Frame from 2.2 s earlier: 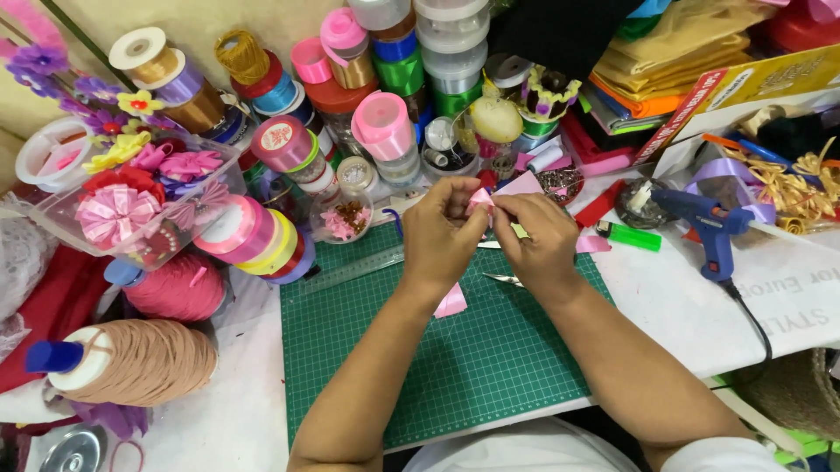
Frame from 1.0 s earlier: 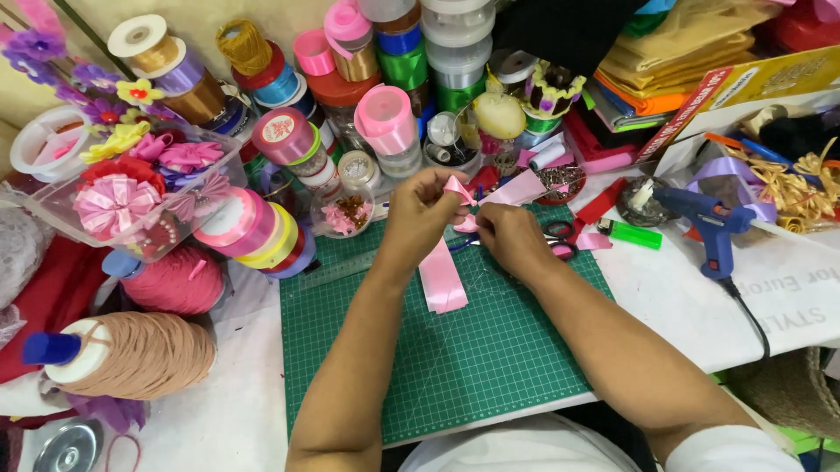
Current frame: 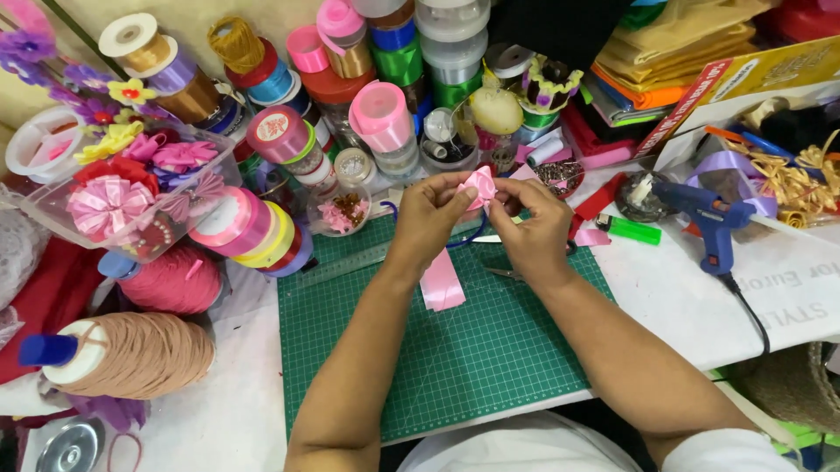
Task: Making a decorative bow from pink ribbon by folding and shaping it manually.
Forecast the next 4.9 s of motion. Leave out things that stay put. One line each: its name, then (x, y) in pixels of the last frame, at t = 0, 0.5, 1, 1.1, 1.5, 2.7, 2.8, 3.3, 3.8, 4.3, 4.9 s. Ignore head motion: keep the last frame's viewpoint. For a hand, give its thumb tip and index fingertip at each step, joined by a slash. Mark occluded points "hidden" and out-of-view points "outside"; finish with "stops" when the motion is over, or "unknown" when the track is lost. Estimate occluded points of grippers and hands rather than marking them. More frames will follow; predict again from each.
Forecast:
folded pink ribbon petal: (483, 185) (481, 184) (479, 181) (479, 180) (477, 180) (457, 219) (455, 219) (451, 230) stops
left hand: (481, 190)/(477, 172) (483, 191)/(478, 165) (478, 186)/(473, 162) (479, 187)/(474, 162) (477, 189)/(473, 167) (470, 200)/(463, 172) (463, 200)/(463, 178) (462, 188)/(459, 171) (473, 188)/(470, 176) stops
right hand: (490, 199)/(489, 181) (491, 199)/(487, 179) (487, 200)/(490, 191) (484, 199)/(484, 190) (485, 197)/(479, 193) (473, 211)/(467, 215) (473, 213)/(464, 213) (482, 199)/(478, 189) (486, 193)/(482, 191) (484, 197)/(480, 198) (489, 200)/(481, 201)

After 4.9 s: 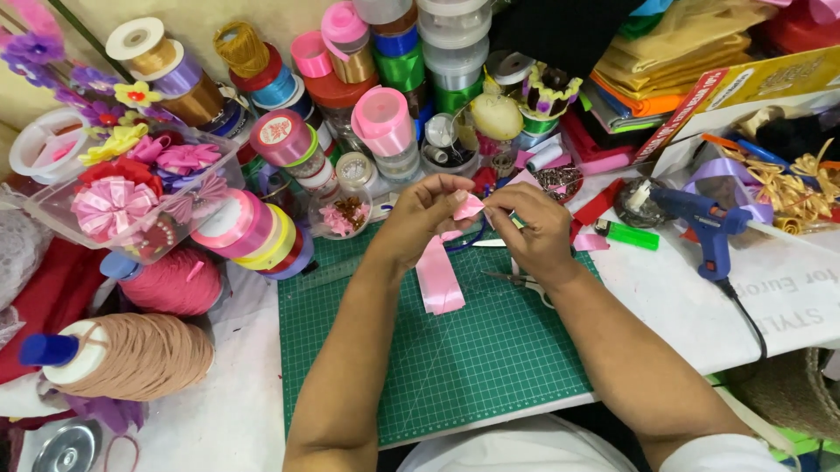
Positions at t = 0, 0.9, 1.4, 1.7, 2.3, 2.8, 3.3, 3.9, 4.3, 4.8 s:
folded pink ribbon petal: (469, 206) (459, 213) (446, 209) (431, 201) hidden hidden hidden hidden hidden hidden
sewing needle with thread: hidden hidden hidden hidden (482, 234) (490, 220) (468, 217) (490, 211) (493, 205) (493, 200)
left hand: (467, 195)/(473, 186) (479, 219)/(479, 208) (463, 211)/(467, 204) (449, 205)/(449, 197) (481, 233)/(479, 233) (486, 225)/(487, 225) (473, 178)/(479, 179) (474, 175)/(490, 184) (495, 196)/(498, 196) (490, 208)/(495, 205)
right hand: (489, 204)/(481, 205) (480, 209)/(476, 215) (482, 221)/(476, 218) (473, 290)/(468, 282) (477, 256)/(470, 253) (485, 210)/(486, 205) (474, 227)/(479, 217) (491, 210)/(492, 210) (499, 203)/(500, 205) (496, 204)/(498, 213)

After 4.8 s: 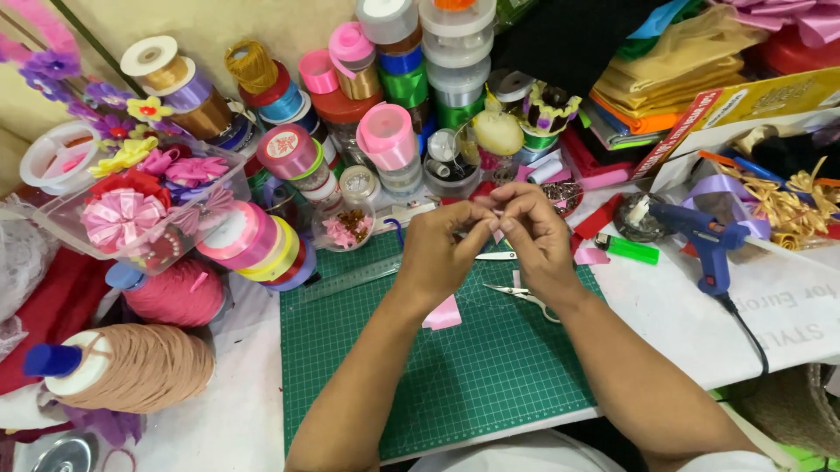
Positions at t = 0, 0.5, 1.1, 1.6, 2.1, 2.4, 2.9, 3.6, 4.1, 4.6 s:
folded pink ribbon petal: hidden hidden hidden hidden hidden hidden (442, 255) (453, 248) (439, 201) (415, 189)
sewing needle with thread: (497, 215) (505, 215) (517, 219) hidden hidden hidden (519, 202) (528, 189) (509, 149) (435, 196)
left hand: (495, 223)/(499, 220) (501, 219)/(509, 222) (516, 219)/(516, 225) (518, 226)/(520, 218) (497, 217)/(503, 215) (490, 213)/(493, 219) (441, 208)/(433, 209) (456, 260)/(445, 240) (453, 203)/(444, 192) (428, 181)/(429, 157)
right hand: (501, 219)/(502, 227) (506, 217)/(510, 216) (522, 214)/(521, 211) (512, 214)/(506, 222) (505, 223)/(501, 221) (497, 224)/(498, 217) (532, 202)/(535, 198) (544, 183)/(548, 183) (523, 145)/(523, 135) (442, 207)/(435, 188)

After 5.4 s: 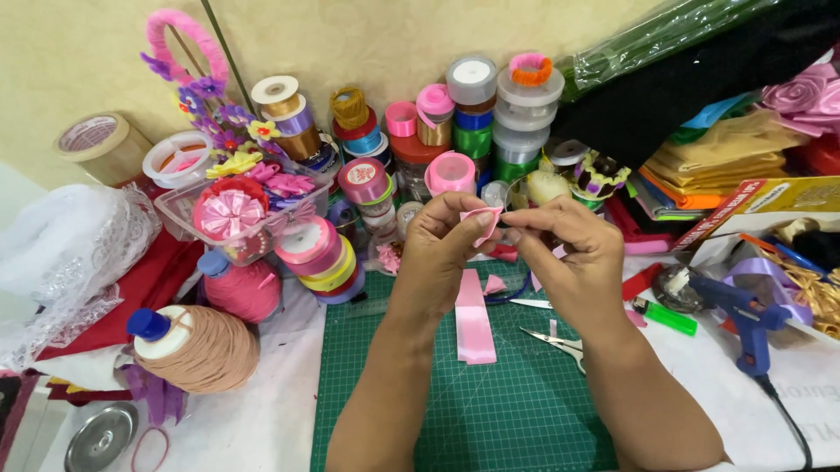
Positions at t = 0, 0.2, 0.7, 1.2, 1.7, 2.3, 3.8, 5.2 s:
folded pink ribbon petal: (482, 223) (482, 223) (481, 224) (481, 222) (482, 222) (487, 222) (507, 261) (476, 234)
sewing needle with thread: (503, 227) (503, 227) (501, 227) (501, 224) (502, 222) (504, 223) (528, 209) (526, 200)
left hand: (489, 217)/(489, 206) (489, 216)/(488, 207) (488, 217)/(486, 211) (492, 216)/(486, 212) (501, 216)/(495, 208) (505, 218)/(497, 209) (518, 266)/(521, 253) (483, 227)/(479, 221)
right hand: (508, 228)/(505, 214) (509, 229)/(505, 215) (509, 230)/(502, 216) (509, 227)/(500, 214) (511, 225)/(500, 215) (508, 226)/(504, 215) (550, 199)/(541, 211) (541, 196)/(535, 201)

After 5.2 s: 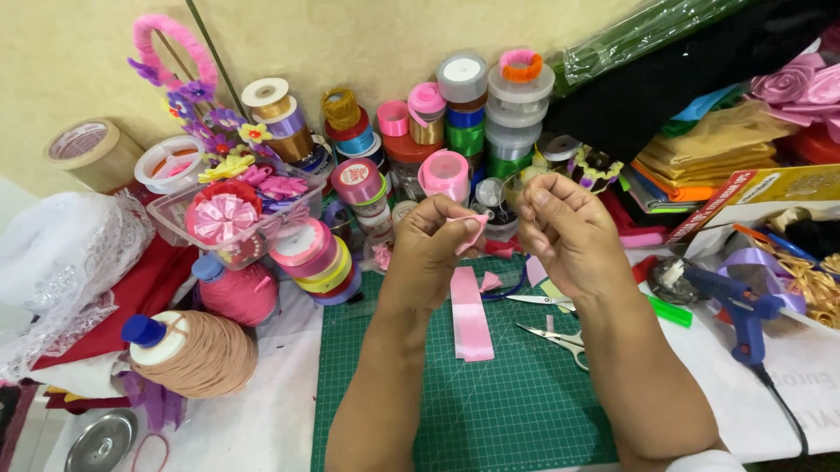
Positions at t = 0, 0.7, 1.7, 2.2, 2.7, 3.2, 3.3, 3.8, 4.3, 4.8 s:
folded pink ribbon petal: (470, 229) (500, 244) (467, 223) stops
sewing needle with thread: (520, 194) (542, 203) (512, 200) (488, 221) (483, 218) stops
left hand: (478, 222)/(473, 217) (511, 250)/(511, 237) (474, 215)/(470, 209) (464, 206)/(459, 204) (473, 212)/(467, 211) stops
right hand: (534, 190)/(529, 195) (557, 201)/(553, 204) (522, 202)/(525, 193) (501, 225)/(501, 216) (484, 226)/(484, 216) (488, 227)/(482, 214) (488, 227)/(480, 212) (491, 226)/(479, 209) stops

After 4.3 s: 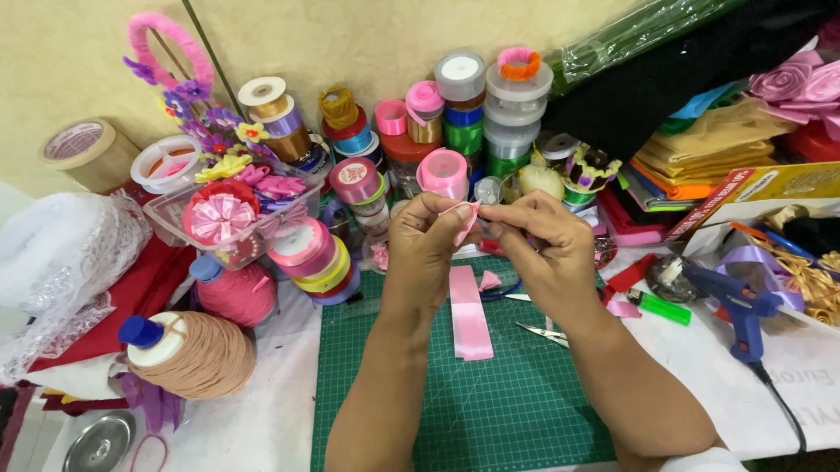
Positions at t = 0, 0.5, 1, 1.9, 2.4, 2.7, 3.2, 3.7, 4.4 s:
folded pink ribbon petal: (465, 220) (467, 220) (476, 217) (478, 218) (481, 220) (484, 221) (487, 231) (499, 257) (531, 281)
sewing needle with thread: (479, 218) (480, 217) (492, 214) (494, 214) (497, 209) (496, 207) (493, 207) (507, 225) (544, 174)
left hand: (468, 207)/(466, 206) (469, 207)/(465, 208) (490, 211)/(480, 211) (497, 213)/(486, 215) (502, 215)/(488, 215) (503, 216)/(489, 217) (502, 223)/(489, 221) (511, 261)/(511, 247) (539, 292)/(545, 281)
right hand: (492, 224)/(479, 207) (494, 223)/(482, 208) (500, 223)/(492, 208) (501, 224)/(495, 208) (495, 226)/(493, 211) (501, 222)/(503, 213) (497, 225)/(500, 216) (511, 231)/(507, 234) (549, 169)/(546, 181)

